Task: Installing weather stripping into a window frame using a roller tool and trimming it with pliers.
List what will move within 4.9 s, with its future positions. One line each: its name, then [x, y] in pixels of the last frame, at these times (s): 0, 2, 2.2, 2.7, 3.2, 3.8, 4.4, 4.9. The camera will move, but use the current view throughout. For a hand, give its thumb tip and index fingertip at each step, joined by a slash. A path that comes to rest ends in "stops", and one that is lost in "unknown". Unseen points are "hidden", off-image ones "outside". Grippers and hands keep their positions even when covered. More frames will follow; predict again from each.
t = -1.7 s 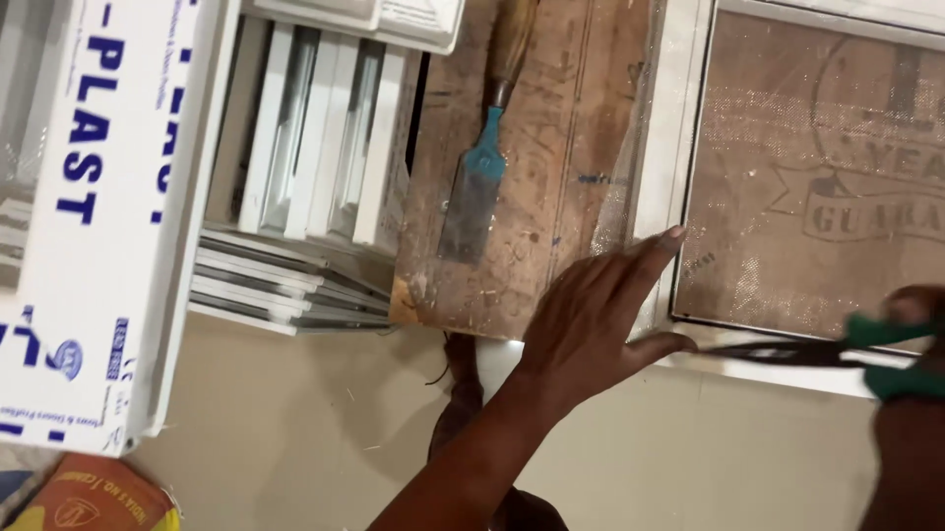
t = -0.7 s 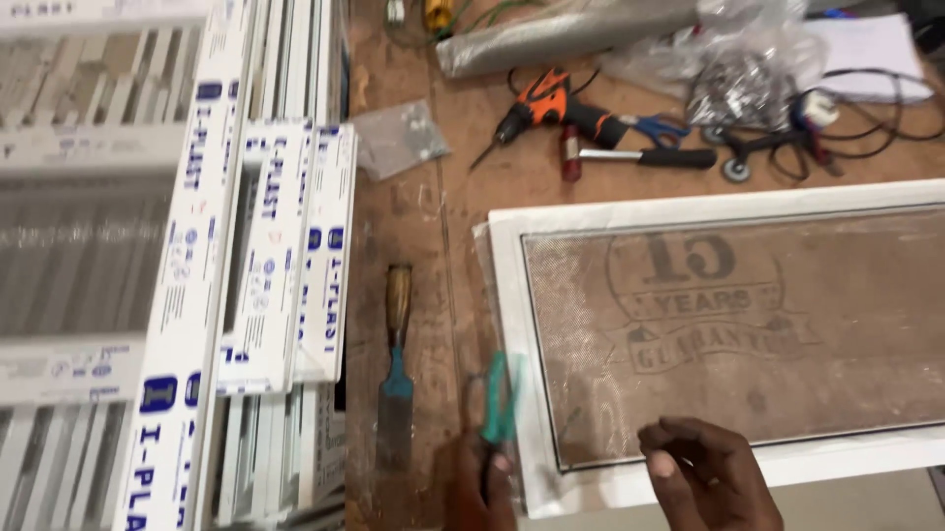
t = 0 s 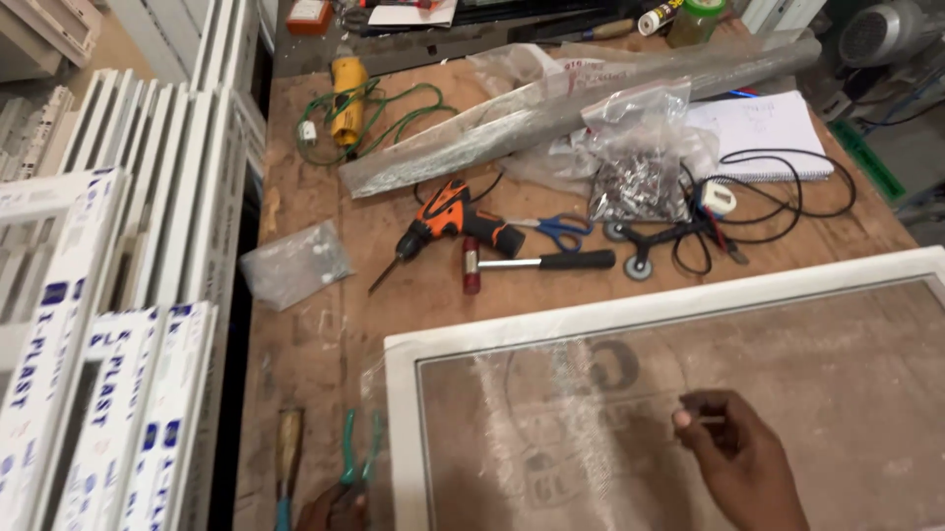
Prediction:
clear bag of metal parts: [639, 174] [628, 191] [632, 206] [611, 232] [674, 252] [657, 253] [639, 253] [639, 253]
orange and black cordless drill: [447, 215] [447, 215] [447, 215] [447, 215] [447, 215] [435, 230] [451, 244] [451, 244]
roll of silver mesh: [576, 115] [576, 115] [576, 115] [576, 115] [576, 115] [576, 115] [576, 115] [551, 126]
right hand: [682, 418]/[687, 413] [612, 242]/[654, 208] [596, 269]/[617, 245] [644, 240]/[653, 242] [728, 235]/[749, 224] [475, 276]/[475, 226] [495, 248]/[493, 223] [495, 155]/[482, 136]

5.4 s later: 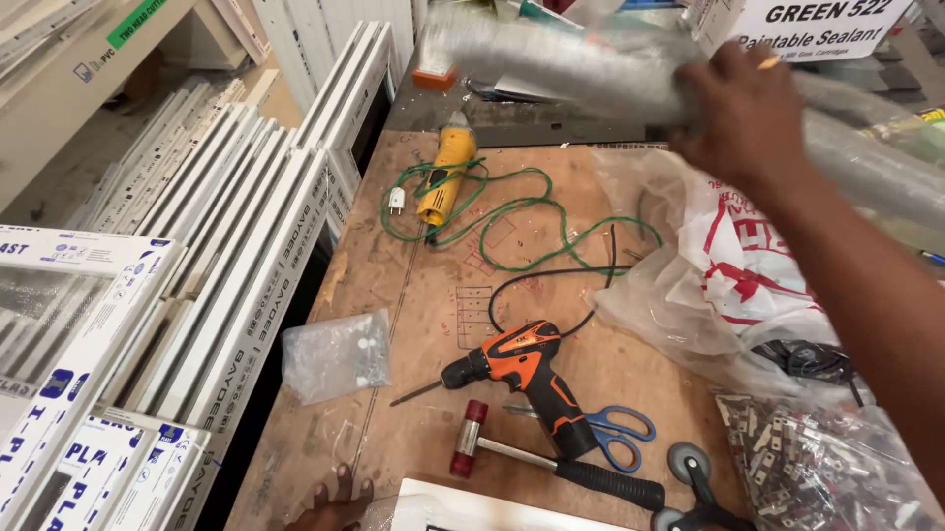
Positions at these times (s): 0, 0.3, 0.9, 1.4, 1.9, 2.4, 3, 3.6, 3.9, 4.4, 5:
roll of silver mesh: [723, 103] [735, 368] [735, 368] [735, 368] [735, 368] [735, 368] hidden hidden hidden hidden hidden
yellow screwdriver with green handle: hidden hidden hidden [748, 321] [750, 420] outside outside outside outside outside outside
left hand: [349, 519]/[367, 491] [348, 515]/[358, 492] outside/[372, 483] outside/[372, 495] outside/[338, 498] outside outside outside outside outside outside
right hand: [686, 129]/[695, 86] [638, 242]/[628, 229] [647, 255]/[660, 245] [849, 253]/[857, 245] [869, 400]/[893, 404] outside outside outside outside outside outside

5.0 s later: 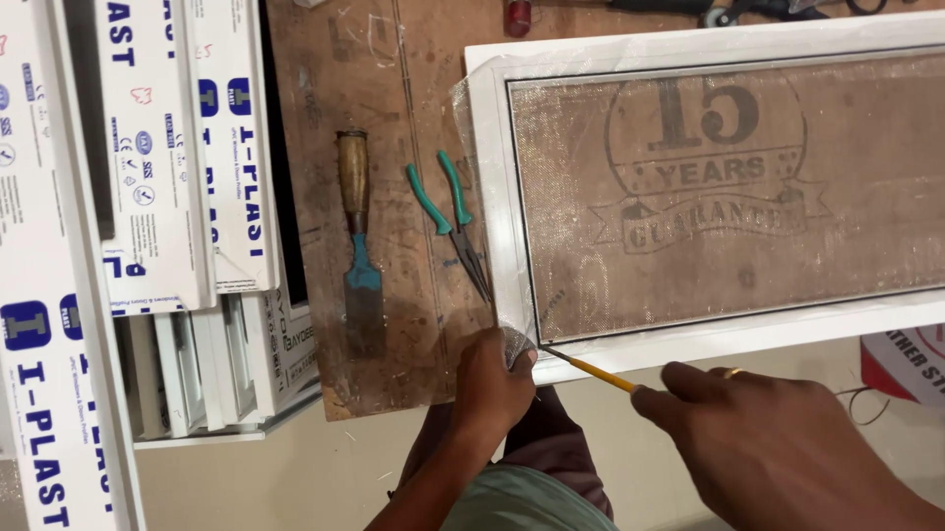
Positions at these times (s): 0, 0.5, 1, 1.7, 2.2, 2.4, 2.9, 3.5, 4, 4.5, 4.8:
yellow screwdriver with green handle: [614, 381] [599, 426] [584, 431] [633, 418] [595, 442] [594, 440] [610, 425] [582, 426] [611, 411] [622, 408] [615, 398]
left hand: [531, 352]/[511, 352] [539, 348]/[512, 326] [539, 346]/[514, 334] [530, 312]/[507, 312] [527, 312]/[499, 321] [528, 311]/[497, 321] [524, 308]/[489, 321] [521, 308]/[490, 321] [545, 321]/[546, 313] [521, 352]/[529, 346] [520, 345]/[525, 337]
right hand: [700, 432]/[661, 399] [650, 498]/[633, 463] [604, 499]/[608, 469] [661, 462]/[657, 429] [607, 501]/[618, 473] [607, 500]/[615, 468] [641, 493]/[636, 442] [590, 490]/[599, 456] [616, 479]/[634, 452] [621, 471]/[639, 444] [616, 468]/[632, 436]

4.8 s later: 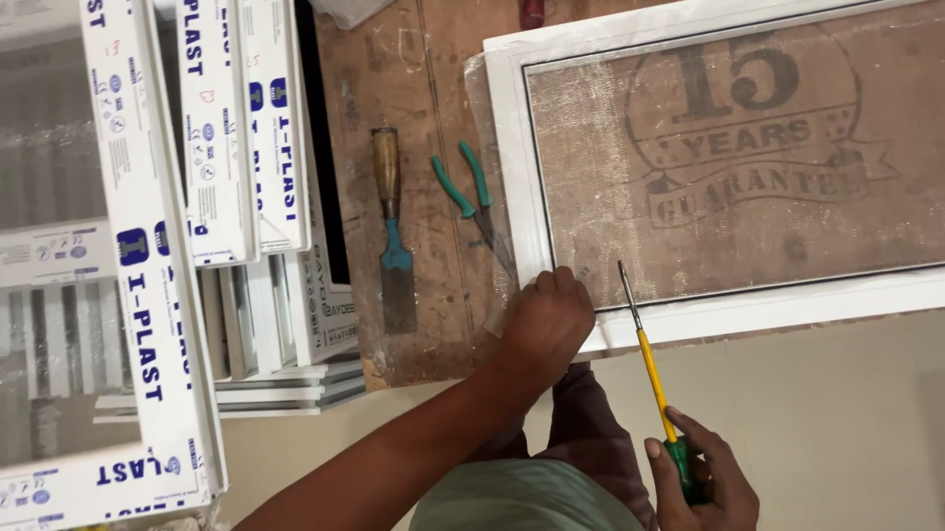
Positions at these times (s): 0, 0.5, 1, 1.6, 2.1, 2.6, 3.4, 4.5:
yellow screwdriver with green handle: [654, 376] [659, 373] [632, 374] [631, 403] [631, 402] [614, 396] [614, 409] [622, 369]
left hand: [552, 318]/[555, 310] [550, 308]/[549, 302] [548, 305]/[558, 299] [560, 296]/[512, 267] [562, 313]/[554, 311] [568, 334]/[547, 339] [572, 327]/[558, 328] [556, 284]/[511, 270]
right hand: [652, 446]/[672, 416] [655, 441]/[675, 410] [643, 445]/[657, 410] [663, 472]/[667, 434] [665, 473]/[664, 428] [650, 482]/[645, 431] [621, 476]/[634, 437] [654, 437]/[658, 409]

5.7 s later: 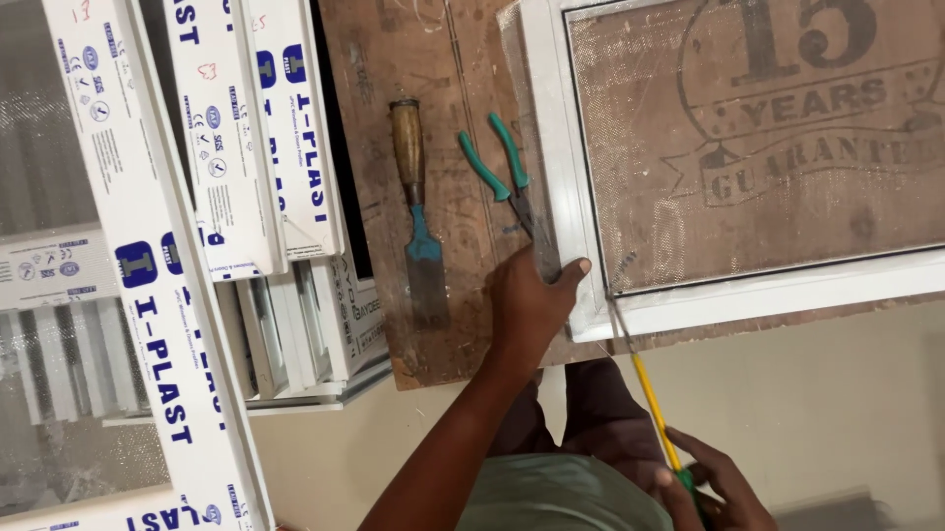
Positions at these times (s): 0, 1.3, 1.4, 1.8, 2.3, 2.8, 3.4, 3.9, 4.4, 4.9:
yellow screwdriver with green handle: [653, 404] [674, 213] [675, 213] [682, 210] [696, 204] [708, 196] [705, 195] [706, 193] [698, 189] [704, 179]
left hand: [586, 265]/[560, 269] [585, 275]/[562, 275] [589, 267]/[567, 270] [590, 255]/[582, 259] [582, 251]/[578, 254] [602, 244]/[573, 261] [589, 239]/[573, 252] [582, 242]/[563, 261] [588, 250]/[557, 246] [574, 241]/[559, 241]
right hand: [663, 469]/[681, 435] [658, 257]/[671, 237] [659, 256]/[672, 236] [664, 253]/[676, 235] [669, 248]/[685, 231] [675, 244]/[689, 228] [672, 242]/[687, 224] [674, 241]/[687, 223] [668, 238]/[682, 217] [671, 235]/[688, 224]

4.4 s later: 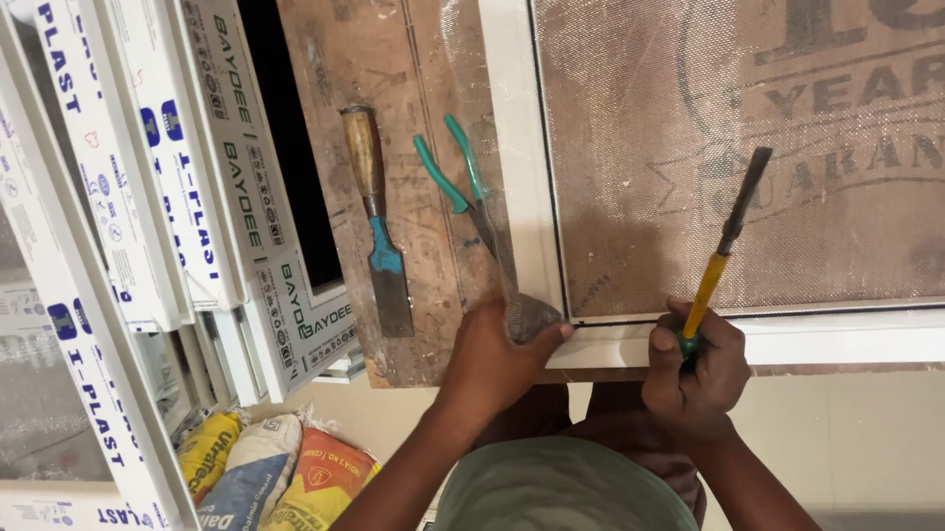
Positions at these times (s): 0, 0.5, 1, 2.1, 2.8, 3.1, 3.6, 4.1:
yellow screwdriver with green handle: [712, 277] [722, 267] [663, 241] [679, 343] [676, 304] [682, 300] [780, 122] outside
left hand: [565, 325]/[539, 309] [553, 311]/[541, 305] [549, 314]/[527, 304] [564, 291]/[526, 273] [570, 296]/[535, 298] [559, 269]/[518, 238] [537, 103]/[466, 43] [549, 30]/outside
right hand: [664, 328]/[688, 306] [668, 325]/[695, 315] [589, 332]/[663, 327] [640, 416]/[668, 406] [658, 389]/[696, 363] [708, 383]/[726, 349] [881, 197]/[895, 147] outside

